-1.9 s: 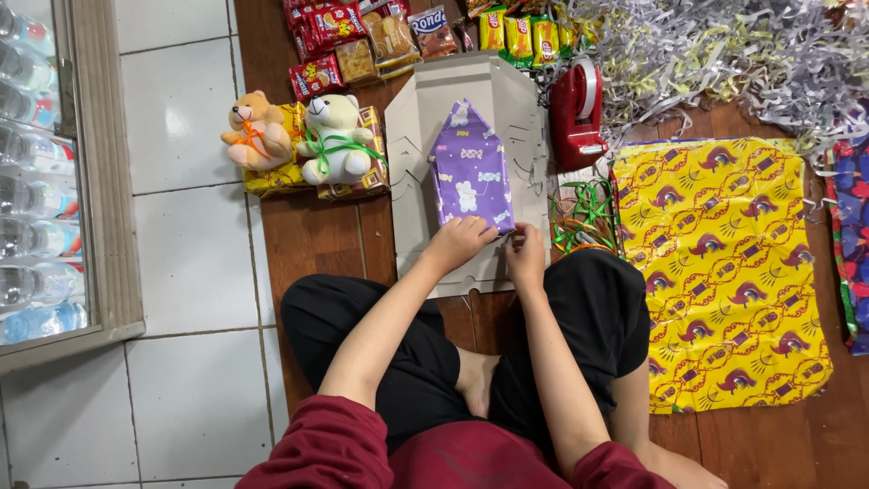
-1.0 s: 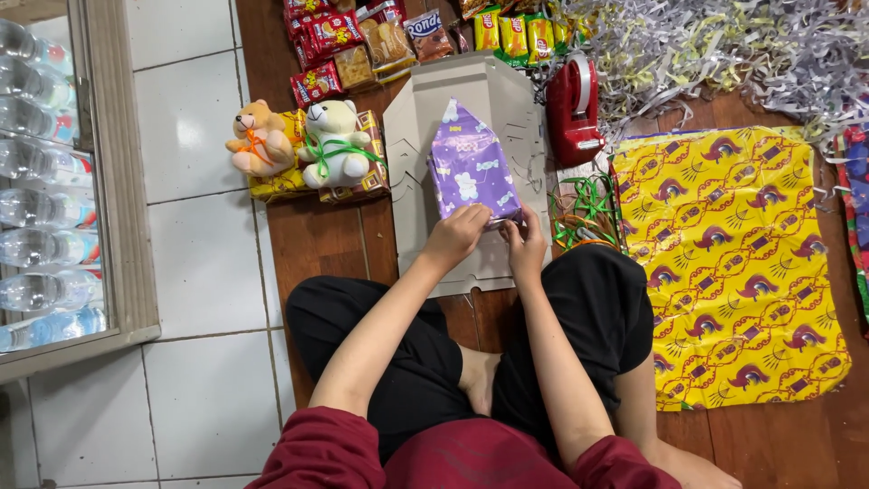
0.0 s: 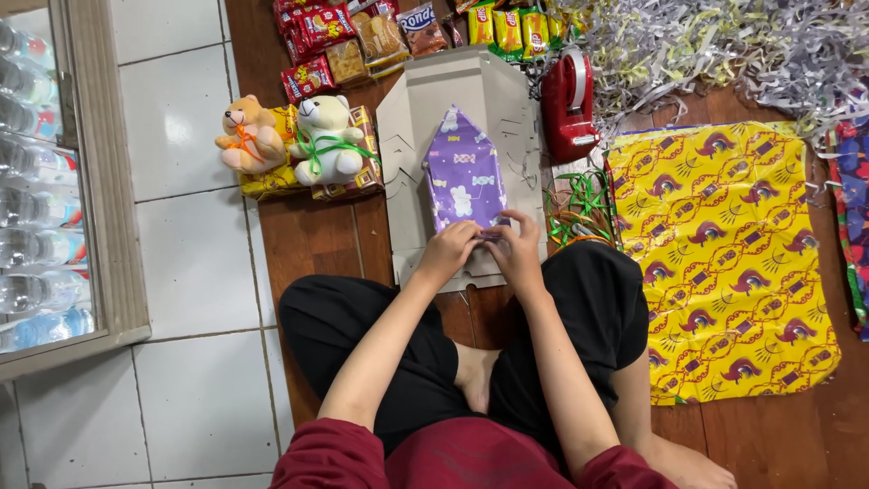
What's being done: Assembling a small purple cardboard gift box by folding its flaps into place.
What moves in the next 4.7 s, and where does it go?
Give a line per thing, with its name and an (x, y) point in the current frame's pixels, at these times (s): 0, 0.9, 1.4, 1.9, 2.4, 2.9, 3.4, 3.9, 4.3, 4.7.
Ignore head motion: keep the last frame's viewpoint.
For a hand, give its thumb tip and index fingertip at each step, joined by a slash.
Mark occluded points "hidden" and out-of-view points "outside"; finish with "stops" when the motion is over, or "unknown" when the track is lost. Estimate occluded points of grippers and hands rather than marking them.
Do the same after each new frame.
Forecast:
purple patterned paper-wrapped gift box: (463, 174) (460, 183) (461, 187) (461, 191) (463, 190) (464, 188) (466, 188) (465, 185) (469, 187) (465, 204)
left hand: (475, 241)/(479, 237) (466, 259)/(464, 258) (461, 254)/(459, 245) (468, 256)/(467, 247) (469, 255)/(470, 250) (471, 252)/(467, 249) (472, 253)/(469, 243) (472, 246)/(463, 239) (472, 253)/(466, 250) (462, 268)/(458, 269)
right hand: (485, 244)/(487, 232) (483, 253)/(489, 245) (475, 256)/(470, 252) (478, 256)/(471, 249) (480, 252)/(478, 255) (481, 247)/(484, 250) (486, 248)/(492, 251) (487, 242)/(538, 209) (490, 240)/(508, 210) (477, 269)/(501, 238)

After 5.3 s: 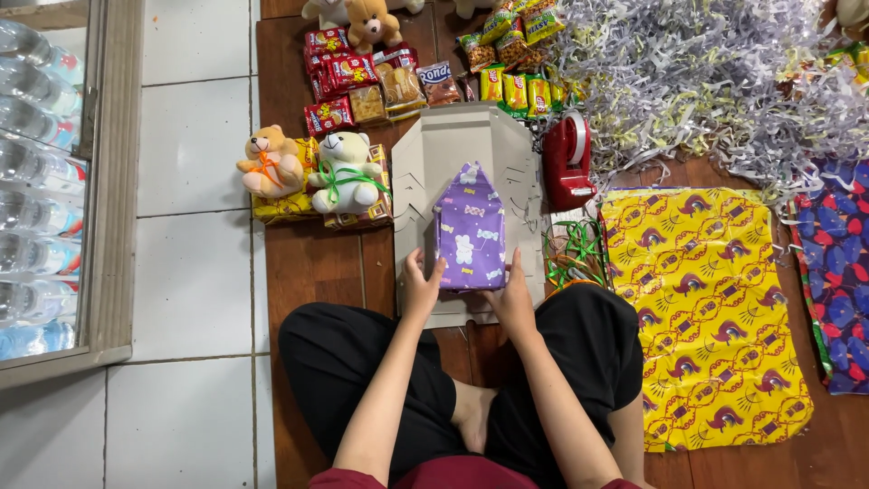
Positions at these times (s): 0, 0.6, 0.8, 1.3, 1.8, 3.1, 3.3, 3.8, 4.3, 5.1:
purple patterned paper-wrapped gift box: (470, 234) (473, 237) (467, 233) (463, 258) (467, 258) (468, 273) (466, 270) (461, 265) (461, 262) (462, 250)
left hand: (443, 256)/(419, 249) (456, 262)/(438, 258) (451, 268)/(427, 245) (437, 288)/(422, 242) (422, 291)/(428, 243) (439, 299)/(455, 270) (445, 297)/(457, 275) (467, 293)/(467, 292) (464, 292)/(468, 294) (468, 284)/(470, 277)
right hand: (479, 292)/(521, 248) (488, 296)/(514, 267) (484, 287)/(509, 259) (498, 289)/(498, 270) (510, 286)/(503, 245) (511, 288)/(476, 263) (511, 294)/(473, 266) (476, 297)/(472, 263) (478, 294)/(462, 274) (475, 276)/(473, 279)

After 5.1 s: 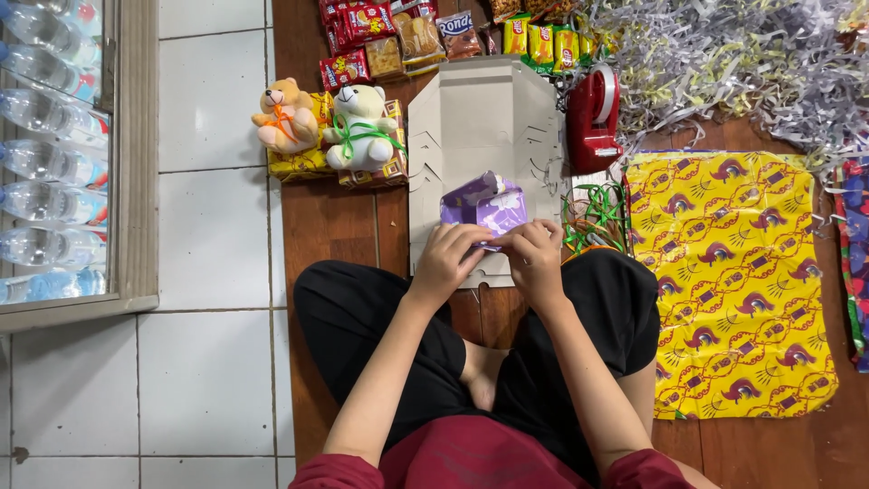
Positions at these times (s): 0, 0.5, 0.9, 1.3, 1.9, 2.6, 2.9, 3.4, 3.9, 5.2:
purple patterned paper-wrapped gift box: (483, 212) (481, 213) (480, 215) (484, 221) (486, 218) (502, 221) (500, 221) (490, 224) (483, 219) (470, 201)
left hand: (489, 247)/(492, 240) (467, 241)/(485, 241) (476, 237)/(483, 240) (479, 249)/(457, 226) (479, 255)/(446, 219) (502, 266)/(474, 240) (503, 267)/(477, 239) (458, 246)/(442, 205) (492, 259)/(492, 234) (491, 246)/(486, 235)
right hand: (496, 240)/(493, 242) (504, 246)/(506, 230) (506, 235)/(503, 233) (500, 265)/(509, 226) (524, 217)/(522, 216) (537, 183)/(545, 183) (531, 216)/(546, 215) (535, 252)/(526, 226) (508, 243)/(503, 242) (491, 237)/(488, 233)

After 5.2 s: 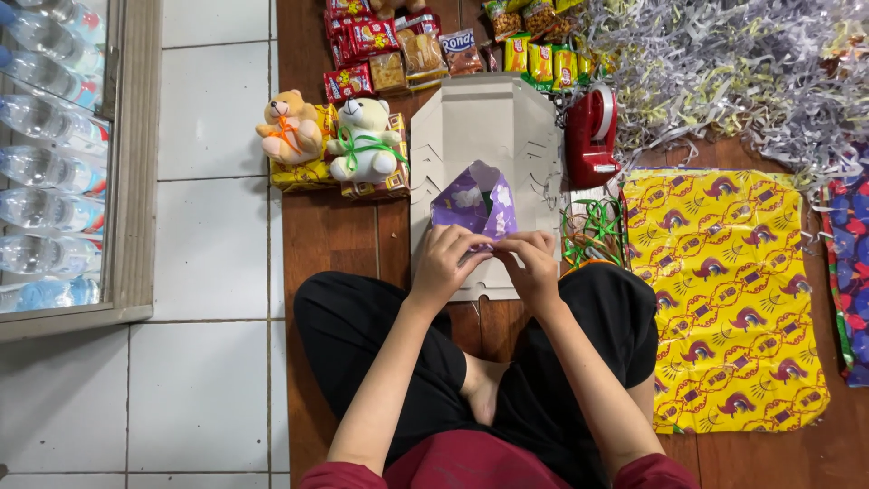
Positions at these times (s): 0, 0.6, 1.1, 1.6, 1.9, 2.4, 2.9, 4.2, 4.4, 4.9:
purple patterned paper-wrapped gift box: (474, 208) (471, 208) (476, 203) (480, 227) (477, 228) (472, 226) (476, 221) (489, 236) (488, 235) (486, 242)
left hand: (494, 253)/(490, 242) (489, 256)/(482, 247) (456, 239)/(429, 193) (442, 253)/(465, 222) (461, 258)/(470, 233) (481, 252)/(486, 246) (487, 251)/(487, 257) (491, 268)/(476, 247) (470, 264)/(461, 256) (471, 282)/(447, 233)
right hand: (494, 244)/(491, 240) (497, 239)/(508, 206) (484, 253)/(516, 194) (494, 260)/(502, 211) (491, 259)/(491, 218) (485, 263)/(485, 217) (496, 249)/(490, 245) (507, 260)/(518, 245) (505, 259)/(520, 251) (510, 264)/(525, 257)

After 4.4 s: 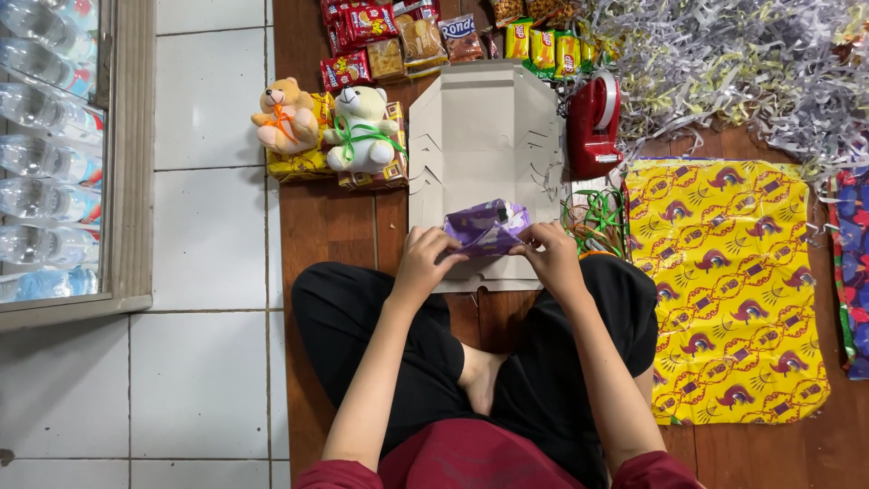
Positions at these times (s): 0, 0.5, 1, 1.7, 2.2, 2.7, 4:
purple patterned paper-wrapped gift box: (487, 228) (485, 235) (491, 233) (505, 232) (502, 235) (498, 232) (473, 218)
left hand: (468, 258)/(459, 250) (470, 275)/(446, 226) (474, 265)/(460, 221) (509, 274)/(488, 235) (505, 274)/(483, 237) (497, 268)/(486, 253) (444, 254)/(455, 230)
right hand: (505, 253)/(519, 244) (509, 257)/(525, 250) (524, 260)/(532, 232) (532, 240)/(534, 232) (520, 232)/(531, 219) (516, 214)/(527, 210) (499, 252)/(492, 232)

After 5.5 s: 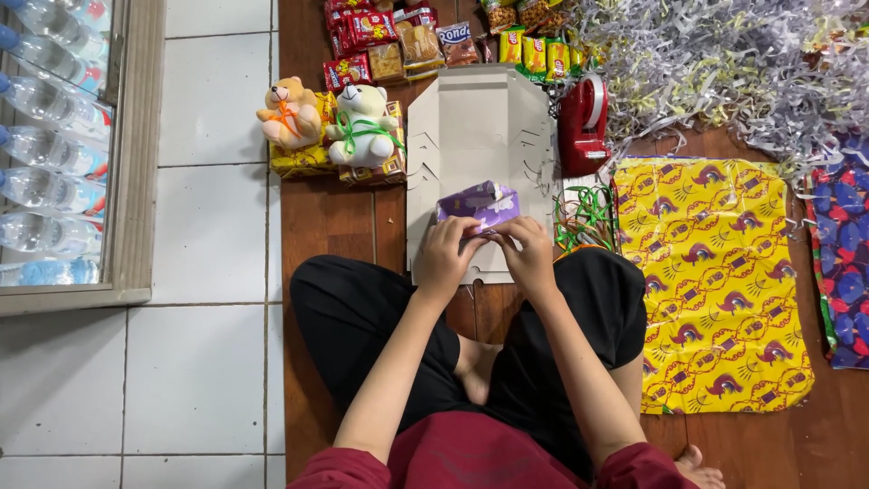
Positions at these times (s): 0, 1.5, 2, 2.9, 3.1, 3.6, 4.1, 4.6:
left hand: (486, 239)/(479, 225) (459, 226)/(467, 217) (461, 223)/(470, 217) (460, 236)/(458, 226) (459, 235)/(457, 227) (461, 232)/(459, 223) (479, 222)/(475, 220) (471, 229)/(429, 178)
right hand: (488, 234)/(489, 233) (501, 226)/(514, 193) (507, 224)/(516, 204) (509, 223)/(521, 202) (508, 223)/(519, 204) (507, 223)/(513, 209) (501, 231)/(506, 219) (500, 223)/(528, 189)

